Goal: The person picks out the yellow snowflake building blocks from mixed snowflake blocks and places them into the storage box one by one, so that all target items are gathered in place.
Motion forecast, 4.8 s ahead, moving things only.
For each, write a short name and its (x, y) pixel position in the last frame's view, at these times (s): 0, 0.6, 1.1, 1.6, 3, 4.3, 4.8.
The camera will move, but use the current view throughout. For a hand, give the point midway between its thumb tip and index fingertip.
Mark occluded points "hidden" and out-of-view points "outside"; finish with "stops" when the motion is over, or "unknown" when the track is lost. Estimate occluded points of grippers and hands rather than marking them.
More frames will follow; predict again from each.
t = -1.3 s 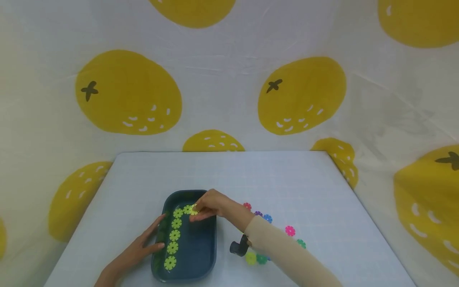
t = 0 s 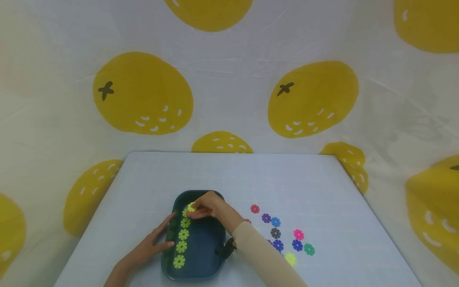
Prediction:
yellow snowflake block: (191, 207) (193, 215) (196, 221) stops
right hand: (188, 208) (194, 217) (195, 218) (196, 211) (251, 235) (252, 226) (252, 228)

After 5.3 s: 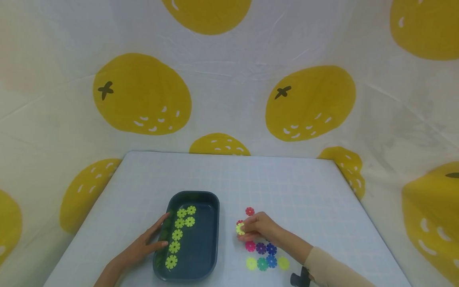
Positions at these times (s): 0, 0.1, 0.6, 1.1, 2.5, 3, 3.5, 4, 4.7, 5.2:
yellow snowflake block: (240, 229) (239, 229) (236, 227) (227, 226) (208, 229) (201, 229) (195, 229) (189, 227) (181, 222) (175, 224)
right hand: (238, 230) (237, 230) (233, 227) (224, 226) (206, 229) (198, 229) (192, 229) (186, 228) (177, 225) (173, 225)

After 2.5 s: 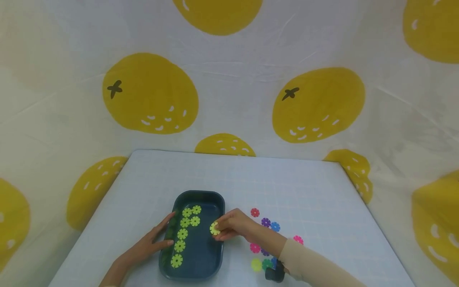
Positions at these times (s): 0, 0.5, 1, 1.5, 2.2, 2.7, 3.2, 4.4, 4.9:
yellow snowflake block: (214, 229) (208, 229) (201, 229) (196, 227) (187, 222) (181, 223) (192, 230) stops
right hand: (212, 229) (205, 229) (198, 229) (193, 228) (184, 224) (180, 224) (191, 230) (213, 222) (263, 246)

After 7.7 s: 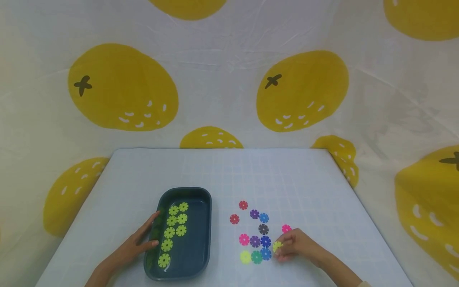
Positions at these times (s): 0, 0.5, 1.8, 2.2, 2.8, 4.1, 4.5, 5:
yellow snowflake block: (278, 247) (273, 247) (252, 248) (246, 246) (236, 246) (209, 245) (201, 244) (189, 238)
right hand: (275, 253) (270, 251) (249, 253) (243, 251) (231, 251) (206, 249) (197, 247) (185, 241)

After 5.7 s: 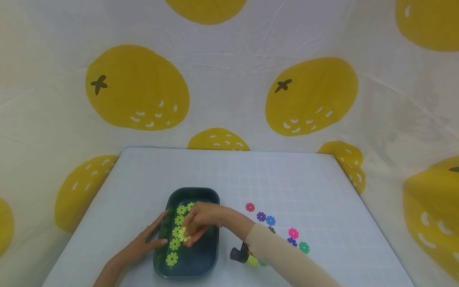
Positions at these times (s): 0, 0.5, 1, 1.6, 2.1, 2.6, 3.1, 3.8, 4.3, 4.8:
yellow snowflake block: (184, 234) (174, 230) (175, 231) (186, 239) (187, 246) stops
right hand: (179, 237) (171, 234) (173, 233) (185, 239) (187, 244) (187, 234) (221, 236) (251, 262) stops

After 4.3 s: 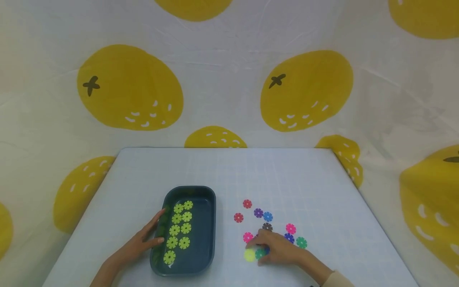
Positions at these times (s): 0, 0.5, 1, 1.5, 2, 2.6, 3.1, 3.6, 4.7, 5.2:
yellow snowflake block: (250, 255) (250, 255) (250, 256) (252, 257) (251, 251) (246, 249) (237, 250) (223, 247) (191, 243) (183, 243)
right hand: (250, 260) (247, 259) (248, 260) (248, 261) (249, 253) (245, 250) (234, 252) (219, 248) (186, 243) (178, 247)

